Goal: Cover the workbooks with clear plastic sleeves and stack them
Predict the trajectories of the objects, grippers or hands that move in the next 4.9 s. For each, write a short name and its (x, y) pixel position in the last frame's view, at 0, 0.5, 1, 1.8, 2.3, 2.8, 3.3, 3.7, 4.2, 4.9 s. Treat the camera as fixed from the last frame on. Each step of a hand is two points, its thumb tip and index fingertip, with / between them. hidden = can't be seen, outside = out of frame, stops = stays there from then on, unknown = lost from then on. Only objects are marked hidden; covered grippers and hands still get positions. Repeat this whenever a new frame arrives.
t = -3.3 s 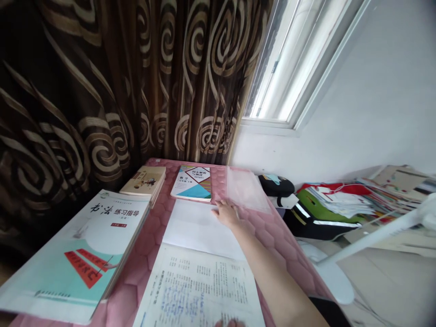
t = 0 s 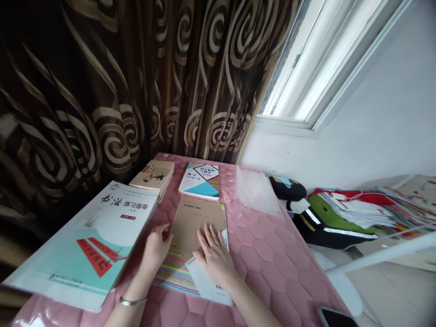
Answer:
tan and white Chinese workbook in a clear sleeve: (195, 247) (197, 248) (197, 247) (198, 245) (214, 244) (212, 249) (213, 244) stops
left hand: (170, 234)/(171, 225) (169, 238)/(172, 234) (169, 239)/(172, 233) (169, 237)/(171, 232) (188, 237)/(188, 231) (184, 234)/(185, 232) (183, 232)/(185, 230) (189, 230)/(184, 229) stops
right hand: (194, 252)/(198, 231) (178, 232)/(177, 217) (177, 209)/(181, 201) unknown

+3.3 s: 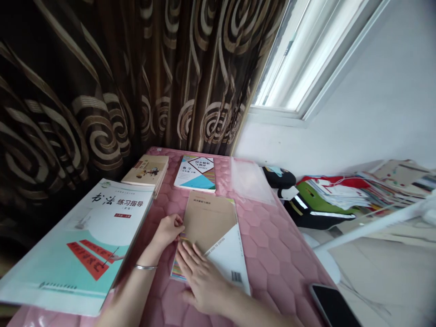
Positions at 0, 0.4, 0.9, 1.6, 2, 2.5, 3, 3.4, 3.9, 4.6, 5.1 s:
tan and white Chinese workbook in a clear sleeve: (211, 236) (212, 233) (211, 234) (212, 236) (210, 232) (211, 232) (211, 232) (212, 232) (237, 217) (223, 237) (218, 236)
left hand: (181, 227)/(183, 225) (187, 224)/(182, 224) (186, 226)/(181, 224) (187, 226)/(182, 224) (184, 226)/(181, 223) (183, 224)/(182, 224) (183, 224)/(182, 225) (180, 216)/(179, 221) (186, 212)/(188, 216) (191, 226)/(192, 217) (185, 229)/(191, 217)
right hand: (180, 292)/(176, 251) (193, 291)/(180, 262) (219, 269)/(220, 242) (199, 207)/(204, 197) (182, 212)/(183, 201) (174, 301)/(171, 258) (189, 279)/(183, 258) (196, 257)/(188, 242) (269, 233)/(260, 224) (253, 271)/(251, 261) (248, 249)/(244, 237)

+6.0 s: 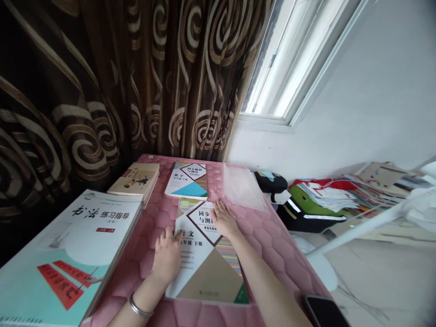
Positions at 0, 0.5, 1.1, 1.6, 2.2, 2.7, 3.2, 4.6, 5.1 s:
tan and white Chinese workbook in a clear sleeve: (206, 249) (207, 251) (207, 250) (205, 246) (204, 247) (202, 221) (200, 216) stops
left hand: (171, 245)/(182, 233) (206, 216)/(202, 204) (201, 252)/(196, 231) (190, 260)/(189, 237) (170, 247)/(177, 236) (169, 222)/(175, 220) (175, 216)/(174, 210) (173, 236)/(173, 228) (171, 237)/(172, 233)
right hand: (212, 211)/(215, 203) (212, 212)/(214, 203) (212, 212)/(215, 203) (193, 261)/(195, 240) (232, 239)/(233, 231) (228, 219)/(222, 209) (222, 215)/(218, 208) (230, 242)/(233, 249) (231, 242)/(234, 242)

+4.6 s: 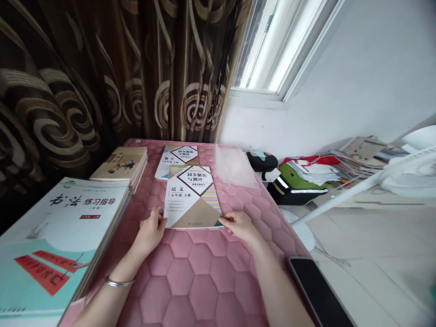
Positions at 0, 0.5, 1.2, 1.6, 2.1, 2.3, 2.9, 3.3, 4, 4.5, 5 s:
tan and white Chinese workbook in a clear sleeve: (193, 196) (191, 197) (192, 198) (192, 197) (192, 197) (191, 197) (191, 197) (191, 198) (191, 197) (193, 197) (186, 210)
left hand: (164, 218)/(163, 210) (161, 220)/(162, 216) (176, 229)/(184, 219) (179, 229)/(185, 219) (177, 228)/(183, 224) (174, 228)/(179, 225) (168, 228)/(176, 226) (183, 231)/(188, 225) (167, 227)/(172, 226) (162, 217)/(168, 216) (147, 221)/(154, 214)
right hand: (220, 219)/(223, 225) (221, 219)/(224, 218) (222, 218)/(222, 220) (192, 233)/(192, 226) (196, 230)/(197, 230) (207, 230)/(207, 228) (220, 228)/(217, 227) (193, 232)/(197, 222) (217, 228)/(207, 222) (215, 214)/(211, 207) unknown

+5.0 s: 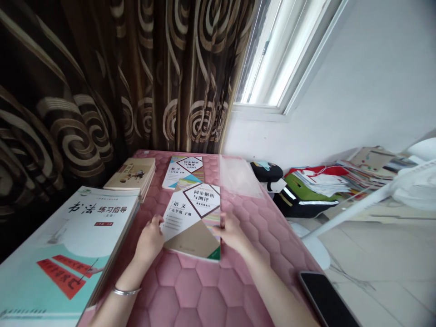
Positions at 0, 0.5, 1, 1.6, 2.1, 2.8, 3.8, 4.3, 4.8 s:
tan and white Chinese workbook in a clear sleeve: (193, 219) (189, 239) (201, 221) (201, 216) stops
left hand: (156, 229)/(163, 223) (149, 226)/(155, 228) (171, 197)/(176, 199) (178, 200)/(180, 196) (195, 244)/(200, 233) (193, 242)/(195, 238) (151, 241)/(174, 232) (193, 242)/(194, 231) (170, 238)/(185, 232)

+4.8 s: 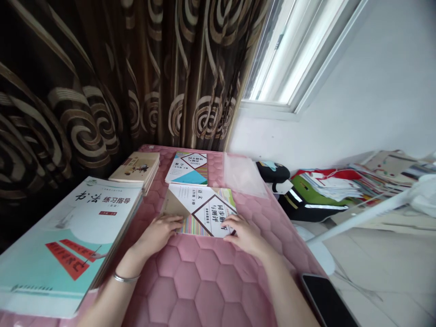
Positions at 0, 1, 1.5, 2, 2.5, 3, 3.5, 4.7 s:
tan and white Chinese workbook in a clear sleeve: (200, 211) (201, 211) (197, 214) (196, 201) stops
left hand: (171, 230)/(186, 226) (178, 235)/(185, 227) (174, 231)/(182, 226) (166, 219)/(174, 211) (178, 223)/(182, 216) (192, 230)/(194, 226) (173, 227)/(180, 221) (174, 227)/(177, 221)
right hand: (226, 237)/(220, 228) (211, 193)/(208, 188) (218, 193)/(219, 196) unknown

